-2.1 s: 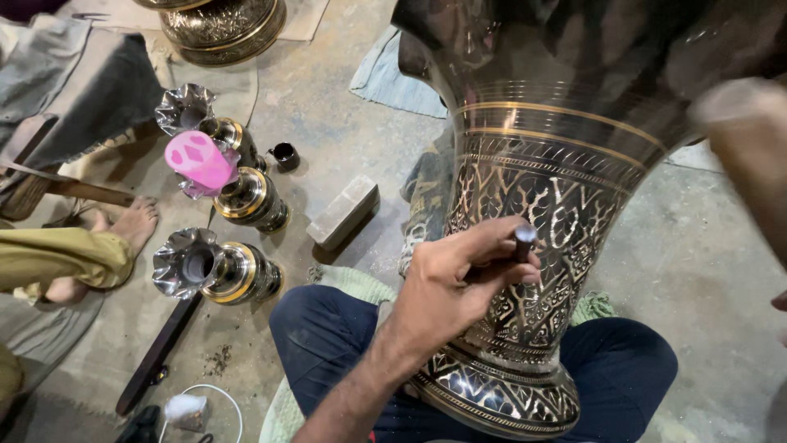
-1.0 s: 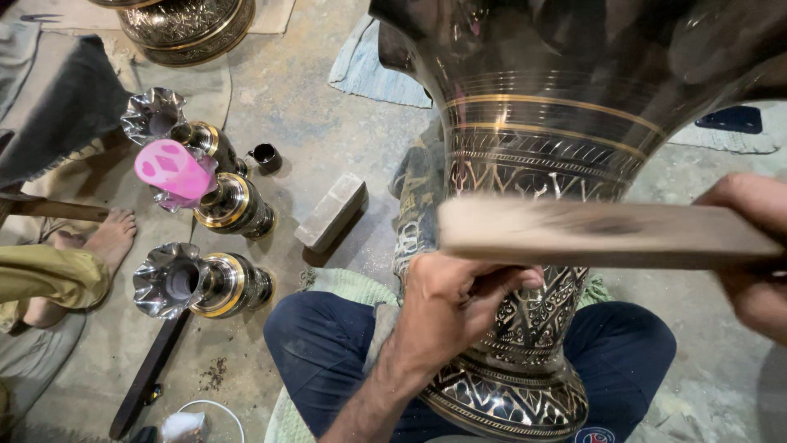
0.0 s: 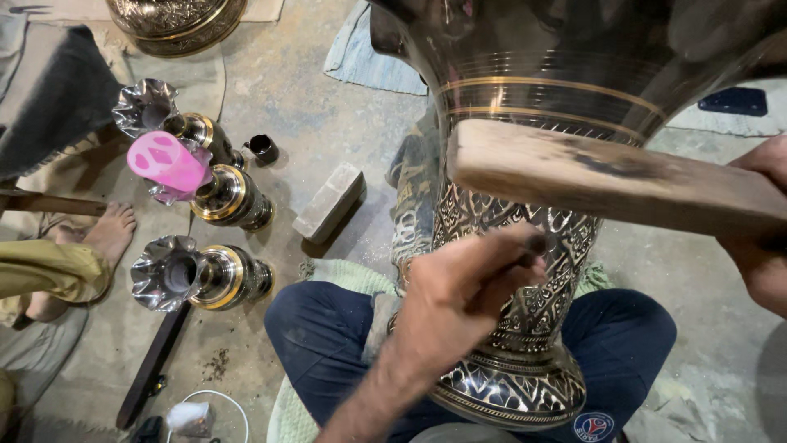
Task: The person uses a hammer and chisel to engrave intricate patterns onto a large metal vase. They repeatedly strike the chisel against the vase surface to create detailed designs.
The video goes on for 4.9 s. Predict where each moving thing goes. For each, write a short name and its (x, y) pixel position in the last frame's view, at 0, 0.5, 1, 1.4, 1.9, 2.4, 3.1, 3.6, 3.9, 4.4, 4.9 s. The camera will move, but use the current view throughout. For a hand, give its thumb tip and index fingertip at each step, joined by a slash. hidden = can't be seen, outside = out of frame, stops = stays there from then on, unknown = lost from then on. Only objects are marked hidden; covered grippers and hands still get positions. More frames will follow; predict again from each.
wooden mallet stick: (621, 181) (582, 229) (590, 235) (602, 198) (582, 228) (594, 203) (556, 239) (561, 244) (570, 236) (641, 120) (783, 239)
metal chisel: (529, 252) (529, 252) (530, 253) (530, 253) hidden hidden hidden hidden hidden (530, 258) (517, 178)
left hand: (525, 270)/(534, 237) (526, 270)/(540, 250) (528, 268)/(542, 253) (514, 269)/(536, 258) (528, 267)/(542, 238) (544, 276)/(554, 246) (546, 270)/(550, 254) (532, 273)/(550, 262) (527, 280)/(539, 261) (553, 275)/(541, 242) (525, 215)/(534, 168)
right hand: (704, 219)/(713, 190) (688, 247)/(683, 224) (703, 242)/(691, 221) (694, 252)/(674, 220) (708, 236)/(681, 213) (700, 229)/(684, 199) (677, 247)/(662, 218) (689, 243)/(673, 220) (695, 249)/(670, 217) (693, 236)/(668, 201) (714, 302)/(726, 244)

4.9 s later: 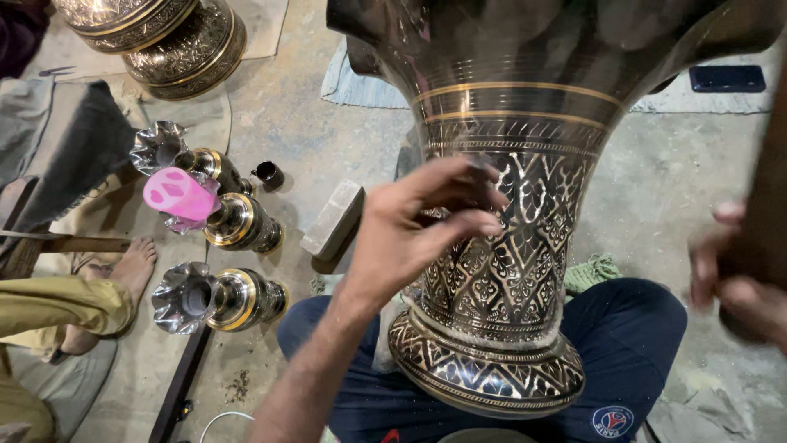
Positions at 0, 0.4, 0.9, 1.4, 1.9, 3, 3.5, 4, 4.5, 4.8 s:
wooden mallet stick: (769, 209) (780, 362) (767, 331) (775, 378) (680, 301) (722, 288) (687, 304) (746, 362) (745, 368) (749, 350)
metal chisel: (473, 178) (567, 256) (571, 266) (577, 260) (577, 260) (580, 283) (582, 268) (587, 274) stops
left hand: (485, 212)/(487, 168) (539, 261)/(599, 245) (543, 270)/(604, 258) (549, 278)/(605, 249) (550, 275)/(604, 251) (557, 284)/(609, 277) (555, 273)/(619, 259) (557, 289)/(608, 264) stops
right hand: (709, 279)/(715, 220) (731, 365)/(764, 310) (700, 352)/(749, 318) (688, 347)/(722, 325) (677, 336)/(694, 325) (659, 350)/(695, 327) (650, 343)/(685, 328) (652, 342)/(685, 331) (654, 338)/(685, 331) (658, 337)/(689, 334)

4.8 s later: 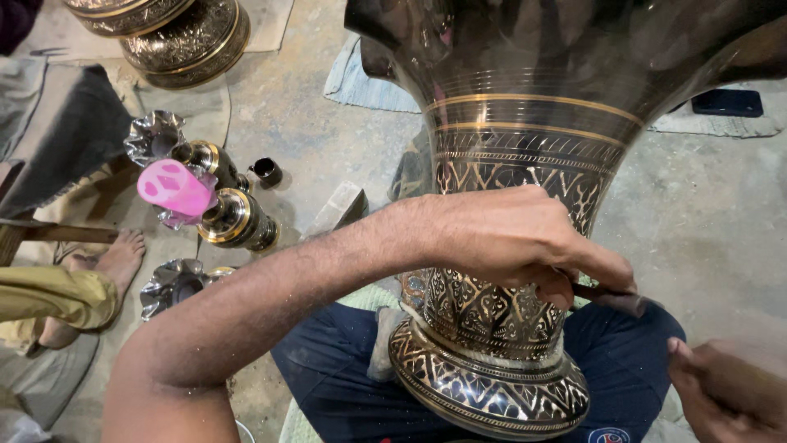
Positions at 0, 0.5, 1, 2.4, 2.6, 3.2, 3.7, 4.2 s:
wooden mallet stick: (753, 375) (685, 326) (751, 376) (615, 194) (620, 215) (646, 174) (655, 174) (784, 138)
metal chisel: (603, 297) (597, 291) (598, 291) (577, 232) (568, 239) (571, 226) stops
left hand: (568, 309)/(627, 289) (572, 295)/(625, 288) (572, 307)/(630, 276) (579, 248)/(582, 207) (576, 247)/(575, 213) (569, 243)/(580, 224) (549, 244)/(574, 234) (565, 250)/(570, 213)
right hand: (661, 357)/(693, 355) (661, 357)/(690, 360) (665, 352)/(689, 355) (714, 228)/(701, 197) (715, 236)/(705, 206) (714, 238)/(699, 213) (725, 227)/(708, 205) (741, 238)/(681, 205)

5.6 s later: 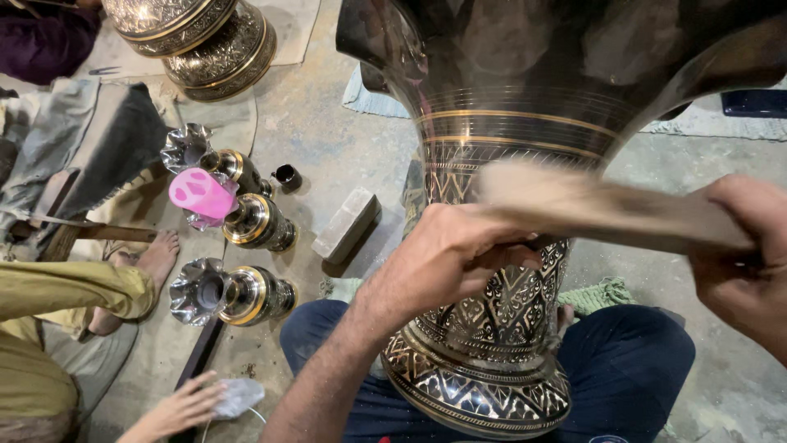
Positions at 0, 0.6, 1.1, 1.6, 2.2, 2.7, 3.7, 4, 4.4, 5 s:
wooden mallet stick: (615, 212) (641, 186) (628, 204) (610, 199) (616, 192) (611, 204) (608, 196) (607, 126) (591, 175) (598, 185)
metal chisel: hidden (543, 229) (538, 227) (545, 226) (549, 228) (547, 234) (522, 237) (516, 239) (518, 260) (516, 255)
left hand: (524, 255)/(544, 231) (532, 256)/(552, 212) (537, 254)/(550, 215) (529, 244)/(549, 195) (540, 249)/(554, 209) (545, 250)/(558, 212) (529, 261)/(531, 218) (516, 258)/(526, 218) (538, 272)/(531, 241) (536, 273)/(526, 259)
right hand: (680, 241)/(679, 232) (710, 240)/(708, 224) (709, 248)/(710, 228) (672, 228)/(684, 215) (686, 242)/(680, 219) (682, 224)/(693, 198) (695, 243)/(685, 212) (700, 235)/(686, 202) (691, 243)/(682, 211) (702, 252)/(696, 217)

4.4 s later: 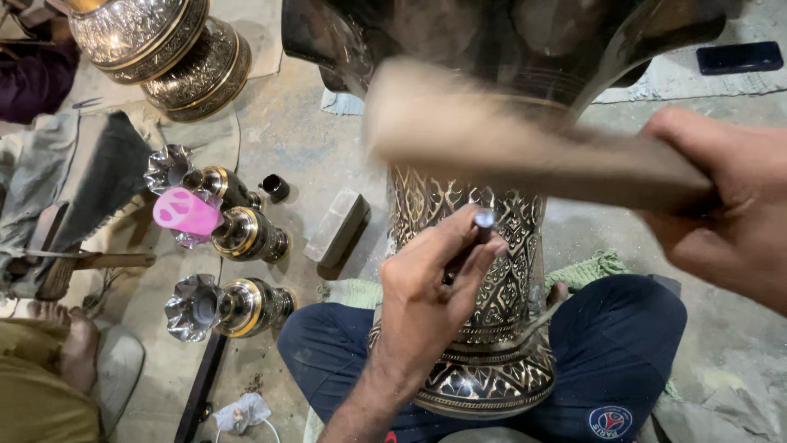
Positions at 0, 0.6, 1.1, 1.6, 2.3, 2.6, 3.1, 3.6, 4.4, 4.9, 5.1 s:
wooden mallet stick: (541, 148) (549, 156) (544, 198) (559, 172) (592, 189) (604, 194) (706, 152) (623, 201) (611, 193) (744, 316) (744, 282)
metal chisel: (473, 237) (472, 233) (475, 241) (475, 233) (511, 222) (512, 222) (511, 221) (507, 231) (485, 230) (307, 227) (326, 312)
left hand: (494, 247)/(484, 217) (493, 248)/(483, 236) (487, 245)/(487, 230) (479, 247)/(486, 231) (491, 237)/(522, 204) (488, 235)/(519, 199) (497, 243)/(514, 205) (498, 248)/(516, 210) (470, 247)/(483, 209) (343, 241)/(331, 221) (360, 309)/(348, 294)
right hand: (643, 202)/(629, 172) (654, 209)/(642, 175) (647, 215)/(640, 188) (655, 221)/(643, 190) (652, 228)/(658, 210) (644, 228)/(660, 228) (677, 231)/(693, 236) (670, 235)/(686, 237) (675, 224)/(684, 211) (644, 329)/(661, 335) (651, 319)/(663, 322)

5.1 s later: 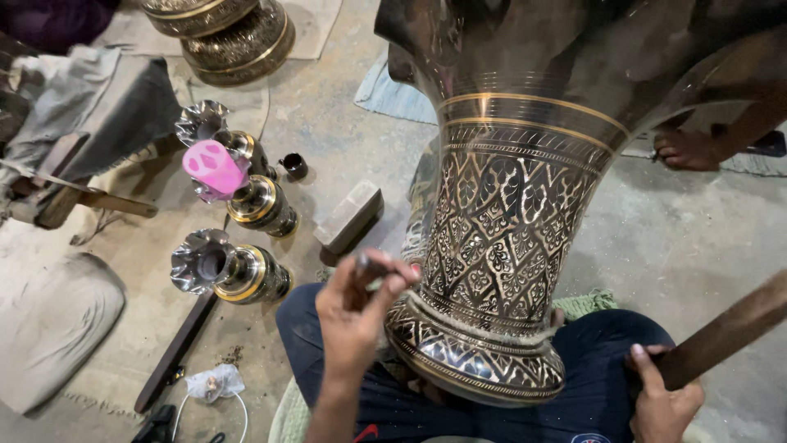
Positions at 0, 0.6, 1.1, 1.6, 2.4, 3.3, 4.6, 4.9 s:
wooden mallet stick: (728, 330) (747, 308) (735, 300) (709, 270) hidden (702, 240) outside (709, 303)
metal chisel: (365, 271) (397, 251) (497, 216) (498, 223) (487, 230) (501, 236) (509, 260) (501, 263)
left hand: (398, 275)/(390, 258) (415, 271)/(408, 239) (487, 243)/(501, 197) (489, 246)/(507, 200) (481, 254)/(491, 213) (486, 255)/(498, 223) (489, 279)/(518, 245) (483, 280)/(502, 256)
right hand: (637, 350)/(648, 355) (655, 354)/(680, 345) (690, 383)/(724, 337) (765, 377)/(766, 284) (772, 337)/outside (749, 331)/(776, 308) (741, 338)/(771, 351) (741, 342)/(768, 352)

